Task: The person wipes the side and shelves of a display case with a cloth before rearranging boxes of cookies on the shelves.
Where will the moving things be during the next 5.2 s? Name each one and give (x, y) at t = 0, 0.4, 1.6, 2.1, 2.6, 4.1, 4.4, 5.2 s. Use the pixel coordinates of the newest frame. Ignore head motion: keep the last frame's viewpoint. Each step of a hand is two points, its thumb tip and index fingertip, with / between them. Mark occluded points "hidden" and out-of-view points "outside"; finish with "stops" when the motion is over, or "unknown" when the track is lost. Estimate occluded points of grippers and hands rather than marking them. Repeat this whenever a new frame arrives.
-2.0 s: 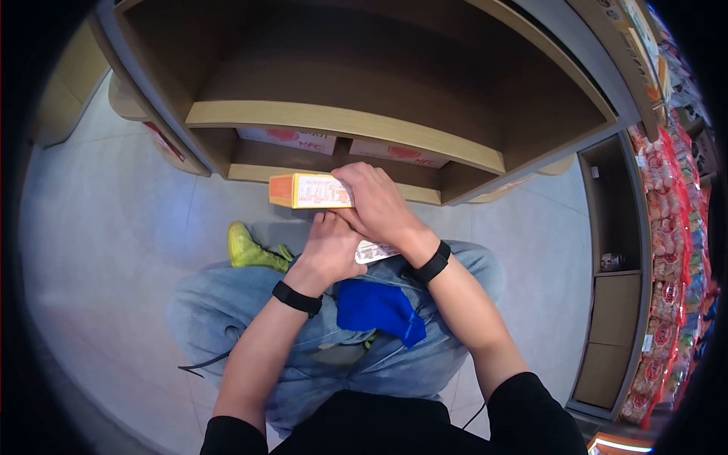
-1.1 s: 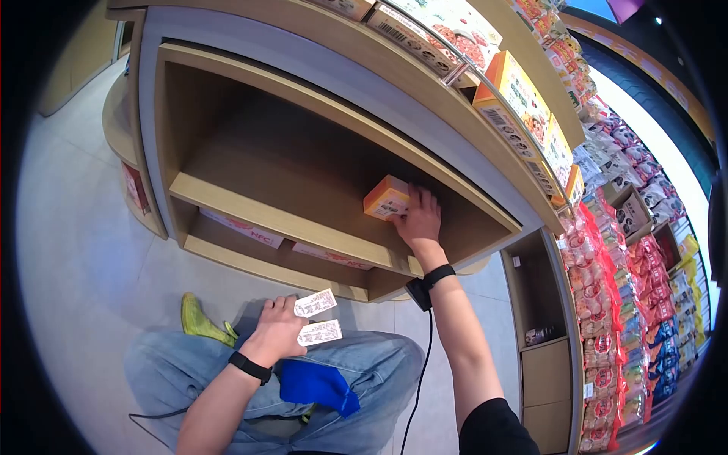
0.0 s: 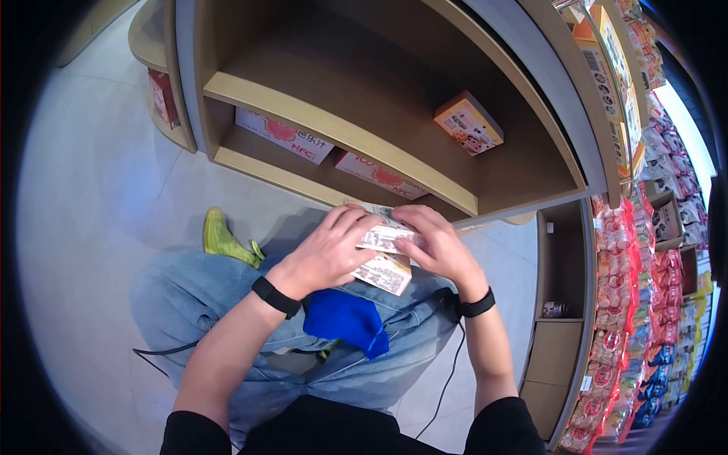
pink cookie box: (387, 235) (401, 207) (462, 140) (469, 126) stops
pink cookie box: (382, 271) (388, 256) (378, 238) (369, 215) (463, 164) (467, 151) stops
left hand: (355, 267)/(371, 252) (356, 256)/(377, 240) (349, 244)/(372, 229) (357, 227)/(342, 181) (356, 216)/(339, 187) (357, 258)/(354, 238) (356, 253)/(350, 240) unknown
right hand: (400, 243)/(397, 218) (425, 230)/(425, 196) (469, 163)/(488, 142) (427, 176)/(455, 143) (472, 172)/(484, 161) (424, 209)/(430, 190) (364, 262)/(362, 246) (350, 275)/(343, 267)

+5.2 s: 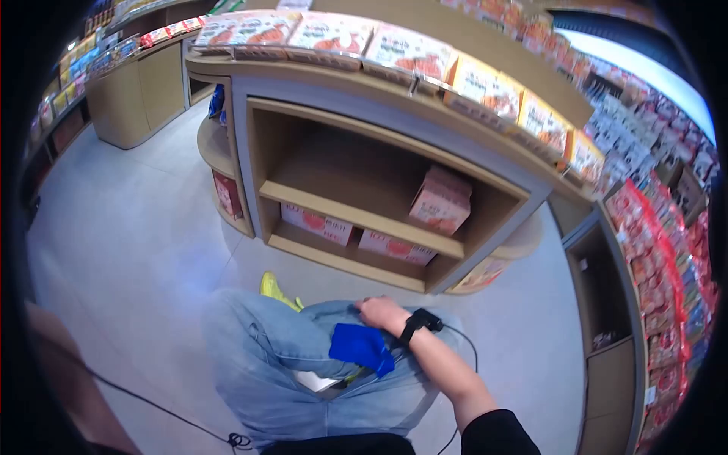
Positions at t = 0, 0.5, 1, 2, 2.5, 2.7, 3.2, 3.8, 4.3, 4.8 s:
pair of yellow cookie boxes: (487, 91) (487, 91) (487, 91) (487, 91) (484, 92) (480, 90) (472, 82) (464, 82) (466, 82) (468, 89)
right hand: (365, 313)/(361, 309) (403, 295)/(404, 279) (436, 314)/(441, 305) stops

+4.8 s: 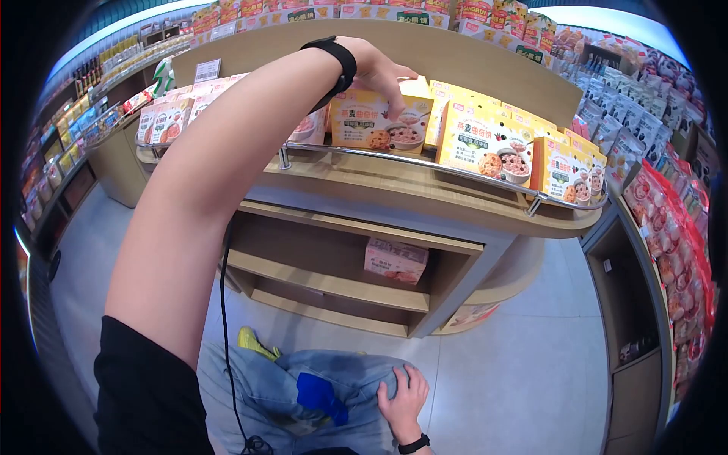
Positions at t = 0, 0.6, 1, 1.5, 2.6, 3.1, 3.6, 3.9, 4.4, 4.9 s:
pair of yellow cookie boxes: (381, 121) (381, 122) (381, 121) (371, 50) (307, 338) (301, 334) (301, 333) (301, 333) (301, 332) (315, 347)
yellow cookie box: hidden hidden hidden (382, 99) (382, 99) (382, 99) (381, 94) (380, 94) (332, 25) (306, 314)
left hand: (386, 119)/(405, 78) (389, 119)/(412, 84) (382, 121)/(401, 75) (385, 49)/(399, 14) (303, 351)/(310, 326) (297, 345)/(302, 322) (296, 348)/(307, 319) (297, 350)/(307, 319) (297, 348)/(306, 318) (312, 362)/(325, 336)

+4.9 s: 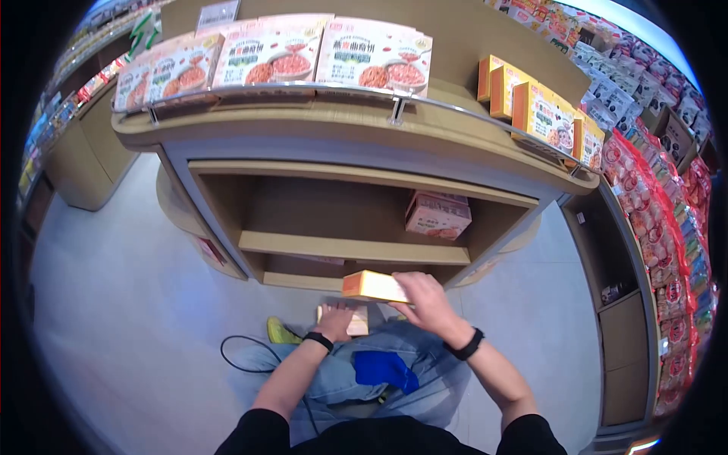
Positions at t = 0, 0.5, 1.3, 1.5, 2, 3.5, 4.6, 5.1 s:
pair of yellow cookie boxes: (347, 321) (348, 321) (347, 322) (349, 322) (354, 320) (353, 320) (365, 316) (369, 313)
yellow cookie box: (378, 287) (346, 281) (345, 300) (343, 301) (347, 300) (353, 300) (367, 295) (370, 292)
left hand: (349, 338)/(359, 307) (348, 330)/(341, 291) (344, 337)/(330, 291) (346, 335)/(324, 289) (351, 338)/(336, 289) (338, 341)/(347, 292) (364, 303)/(345, 291) (360, 294)/(360, 288)
right hand: (393, 305)/(397, 276) (355, 292)/(357, 274) (350, 314)/(353, 288) (350, 315)/(357, 294) (355, 313)/(355, 288) (396, 325)/(400, 304) (366, 301)/(396, 289) (379, 292)/(378, 291)

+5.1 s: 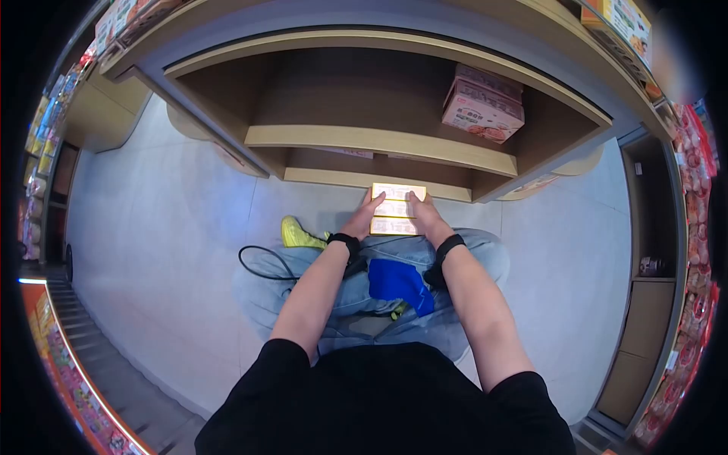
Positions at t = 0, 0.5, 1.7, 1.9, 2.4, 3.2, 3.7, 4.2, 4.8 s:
pair of yellow cookie boxes: (395, 217) (393, 225) (408, 232) (413, 232) (421, 235) (404, 239) stops
yellow cookie box: (399, 192) (397, 191) (417, 204) (418, 206) (425, 209) (415, 214) stops
pink cookie box: outside outside outside outside outside outside outside (213, 134) (322, 172)
left hand: (385, 194)/(387, 187) (385, 198)/(384, 185) (404, 203)/(401, 190) (409, 208)/(403, 196) (418, 220)/(398, 198) (392, 231)/(397, 202) (374, 222)/(373, 197) (304, 240)/(315, 160) (314, 206)/(317, 167)
right hand: (409, 193)/(410, 192) (413, 195)/(416, 188) (416, 211)/(427, 203) (415, 212)/(425, 205) (440, 215)/(460, 205) unknown

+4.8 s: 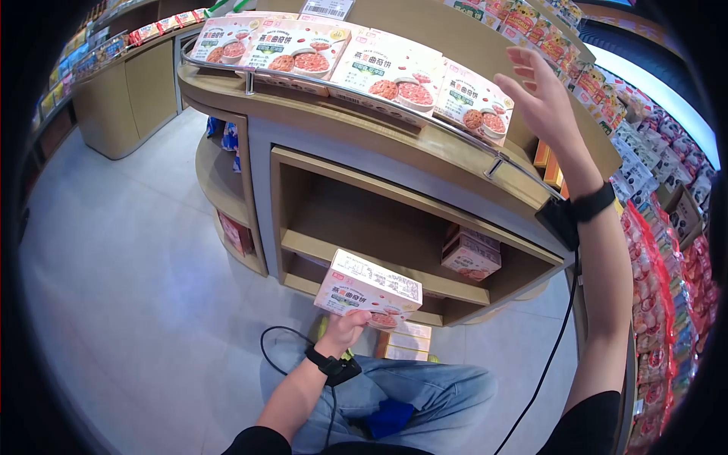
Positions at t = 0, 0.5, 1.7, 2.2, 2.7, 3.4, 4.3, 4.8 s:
pink cookie box: (367, 291) (369, 289) (360, 303) (361, 303) (379, 316) (381, 301) (376, 325) (377, 331)
pink cookie box: (473, 104) (474, 107) (375, 271) (373, 271) (396, 287) (395, 274) (396, 303) (390, 313)
pink cookie box: hidden hidden (474, 96) (474, 96) (467, 95) (497, 85) (430, 299) (408, 306)
left hand: (366, 317)/(368, 287) (367, 313)/(368, 282) (353, 313)/(370, 280) (353, 314)/(367, 286) (367, 325)/(379, 299) (365, 316)/(377, 294) (374, 333)/(379, 310) (378, 338)/(378, 315)
right hand: (493, 80)/(507, 55) (488, 129)/(505, 91) (415, 294)/(420, 273) (548, 136)/(554, 125) (488, 114)/(498, 72) (514, 109)/(524, 75) (428, 323)/(437, 304) (404, 350)/(419, 307)

